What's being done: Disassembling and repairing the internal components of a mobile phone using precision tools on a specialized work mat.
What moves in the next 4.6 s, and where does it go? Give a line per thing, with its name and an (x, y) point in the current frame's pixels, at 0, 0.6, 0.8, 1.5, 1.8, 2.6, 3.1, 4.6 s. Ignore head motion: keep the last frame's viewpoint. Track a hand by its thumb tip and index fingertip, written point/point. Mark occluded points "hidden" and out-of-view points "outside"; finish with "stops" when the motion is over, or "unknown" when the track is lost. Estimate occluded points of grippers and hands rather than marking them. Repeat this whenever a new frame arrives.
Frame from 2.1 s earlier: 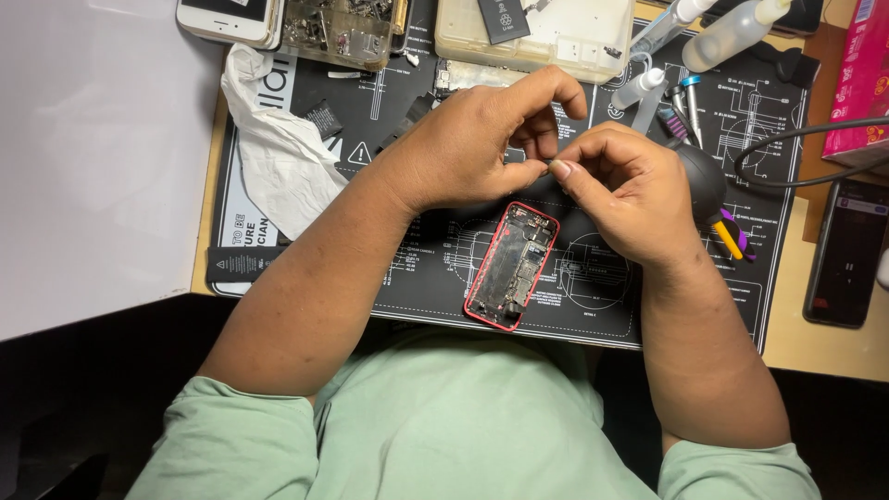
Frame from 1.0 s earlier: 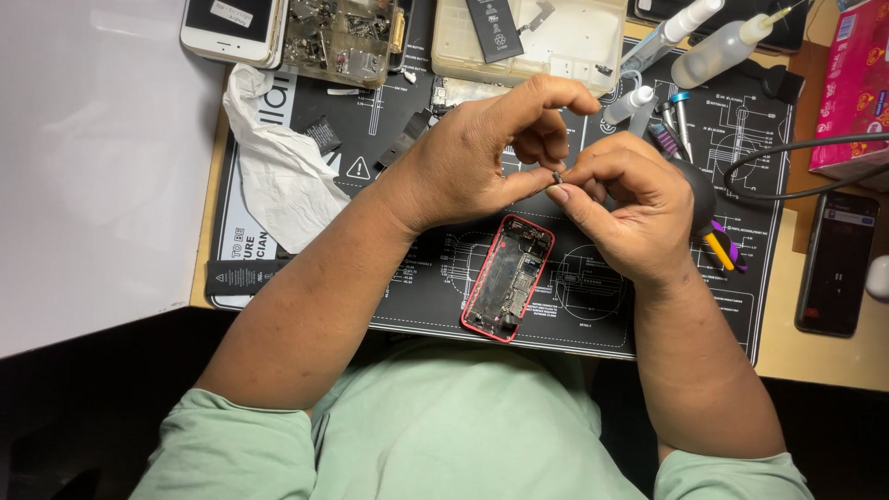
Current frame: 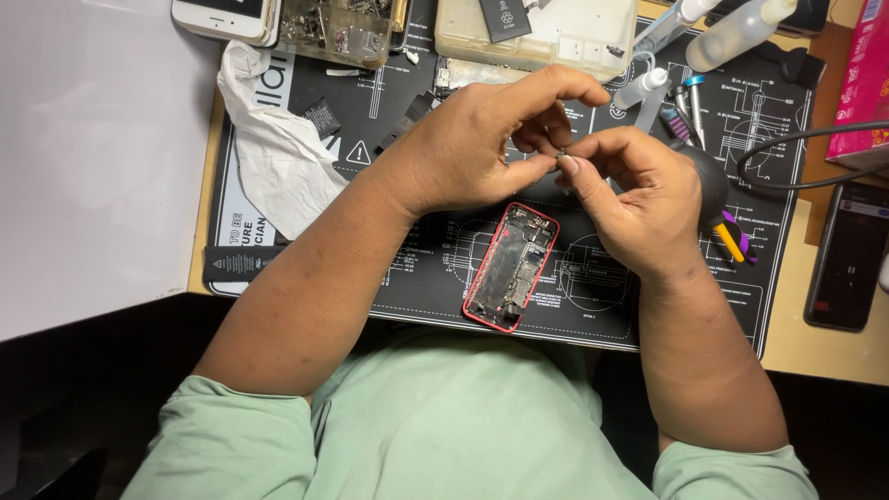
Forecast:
small metal phone bracket: (561, 157) (546, 168) (530, 201) (515, 215) (518, 218) hidden hidden hidden
left hand: (546, 159)/(596, 107) (525, 165)/(573, 118) (505, 141)/(553, 93) (512, 141)/(555, 102) (511, 142)/(555, 103) (527, 139)/(550, 114) (493, 247)/(490, 247) (483, 228)/(496, 240)
right hand: (565, 158)/(571, 163) (559, 162)/(564, 165) (538, 200)/(548, 200) (527, 210)/(535, 214) (532, 220)/(529, 213) (522, 230)/(513, 214) (537, 230)/(520, 221) (575, 192)/(582, 187)

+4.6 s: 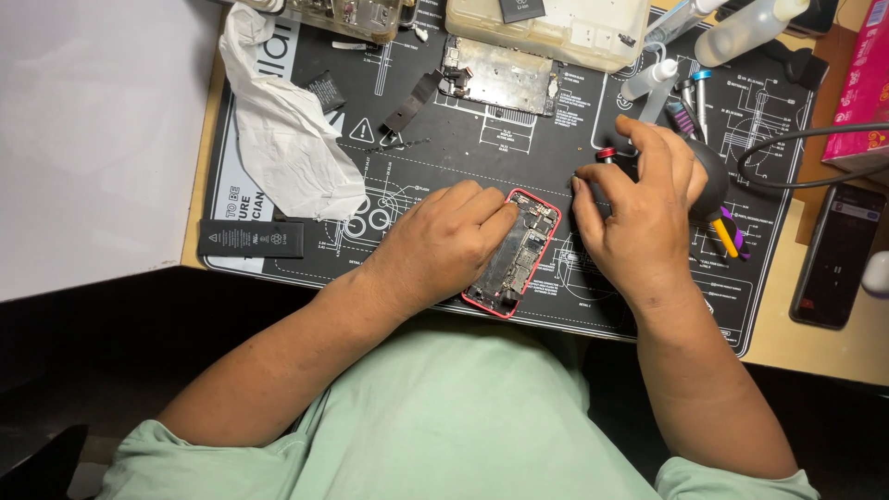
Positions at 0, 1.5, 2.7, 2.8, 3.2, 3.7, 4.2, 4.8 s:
small metal phone bracket: hidden hidden (528, 227) (527, 228) (526, 221) (526, 214) (529, 203) (525, 206)
left hand: (485, 212)/(497, 224) (486, 202)/(502, 200) (516, 227)/(531, 222) (515, 229)/(530, 225) (515, 224)/(520, 218) (516, 217)/(513, 212) (518, 208)/(509, 212) (518, 207)/(504, 209)
right hand: (577, 180)/(584, 175) (581, 184)/(587, 184) (531, 232)/(531, 241) (532, 232)/(531, 242) (548, 211)/(542, 227) (541, 211)/(533, 201) (540, 194)/(535, 197) (534, 190)/(539, 203)

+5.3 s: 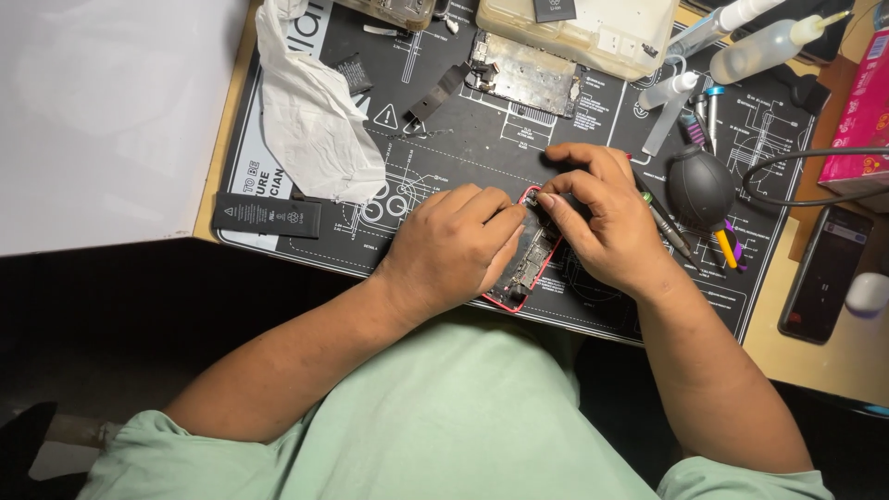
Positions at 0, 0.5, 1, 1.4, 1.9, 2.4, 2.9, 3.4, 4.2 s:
silver precision screwdriver with red cap: (626, 189) (626, 189) (626, 189) (626, 189) (626, 189) (626, 189) (626, 189) (622, 185) (590, 124)
left hand: (516, 224)/(515, 218) (514, 223)/(523, 213) (510, 222)/(518, 213) (510, 220)/(519, 214) (511, 220)/(519, 214) (512, 215)/(515, 220) (498, 210)/(513, 220) (499, 213)/(514, 219) (509, 215)/(514, 221)
right hand: (545, 196)/(545, 198) (541, 195)/(542, 197) (534, 198)/(539, 199) (548, 195)/(544, 192) (552, 205)/(536, 199) (551, 207)/(538, 200) (650, 212)/(648, 209) (626, 211)/(631, 222) (545, 135)/(549, 125)

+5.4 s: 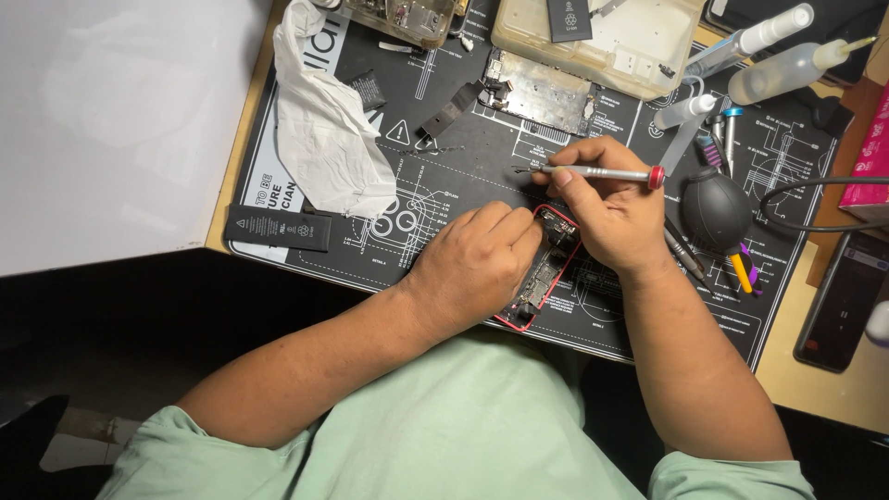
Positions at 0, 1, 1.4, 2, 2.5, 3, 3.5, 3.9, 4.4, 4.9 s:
silver precision screwdriver with red cap: (593, 172) (627, 241) (626, 241) (625, 245) (627, 246) (629, 245) (637, 225) (643, 238) (629, 241) (613, 239)
left hand: (528, 237)/(523, 239) (540, 237)/(531, 230) (537, 236)/(531, 231) (537, 235)/(531, 230) (537, 233)/(530, 233) (538, 234)/(530, 232) (538, 232)/(532, 230) (535, 229)/(534, 227) (523, 209)/(534, 193) (522, 211)/(532, 195)
right hand: (551, 169)/(551, 158) (590, 237)/(586, 232) (587, 235)/(581, 231) (584, 239)/(580, 234) (585, 240)/(581, 232) (589, 239)/(585, 230) (595, 216)/(596, 209) (597, 228)/(598, 220) (586, 230)/(591, 221) (580, 229)/(583, 220)

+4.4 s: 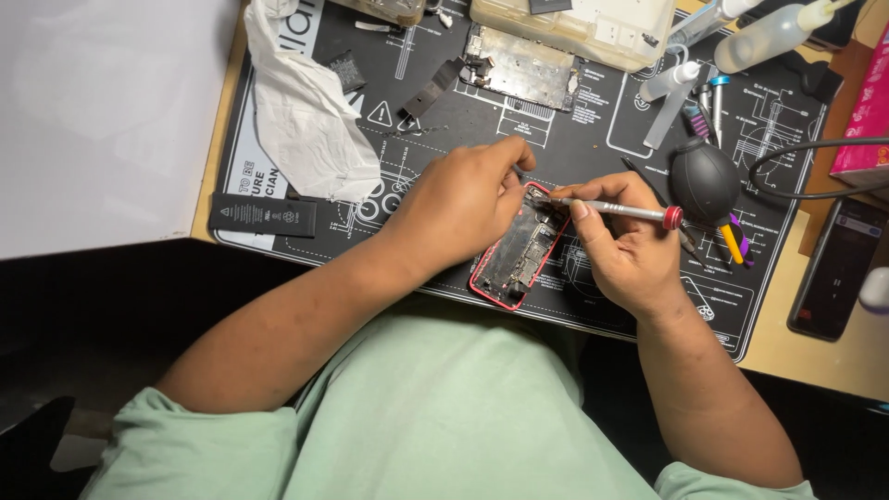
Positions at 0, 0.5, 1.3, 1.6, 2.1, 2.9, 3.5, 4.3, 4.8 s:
small metal phone bracket: (540, 207) (540, 207) (540, 207) (540, 207) (540, 207) (530, 231) (537, 203) stops
silver precision screwdriver with red cap: (611, 208) (605, 208) (607, 215) (611, 220) (613, 220) (609, 238) (602, 224) (600, 220) (591, 231)
left hand: (511, 187)/(521, 171) (510, 189)/(519, 174) (517, 186)/(529, 178) (529, 188)/(534, 185) (524, 180)/(530, 180) (518, 230)/(522, 227) (481, 188)/(478, 196) (513, 196)/(510, 205) (527, 178)/(517, 178)
right hand: (574, 206)/(579, 197) (568, 205)/(571, 197) (568, 209)/(572, 199) (574, 214)/(577, 202) (575, 217)/(578, 204) (572, 236)/(576, 226) (565, 215)/(574, 208) (562, 212)/(567, 207) (556, 219)/(562, 212)

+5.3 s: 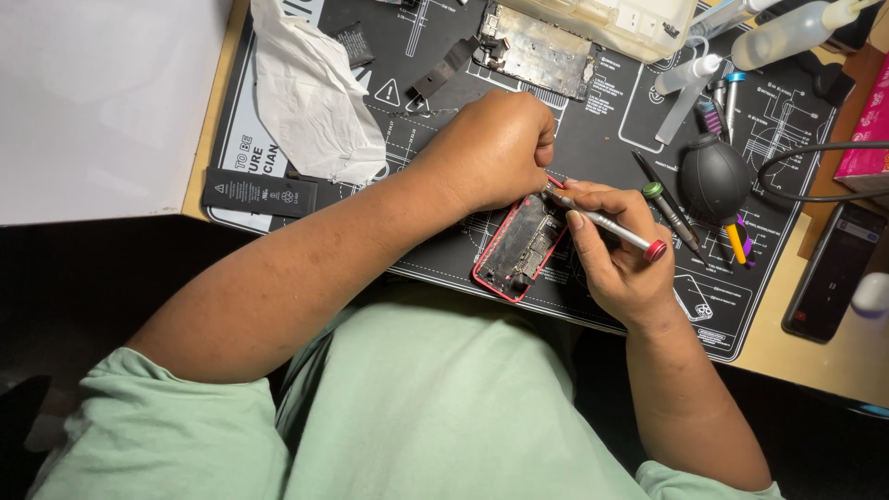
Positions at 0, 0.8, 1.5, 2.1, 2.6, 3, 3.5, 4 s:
left hand: (527, 171)/(533, 172) (530, 172)/(534, 169) (535, 173)/(538, 168) (538, 179)/(538, 171) (527, 181)/(532, 167) (535, 180)/(528, 164) stops

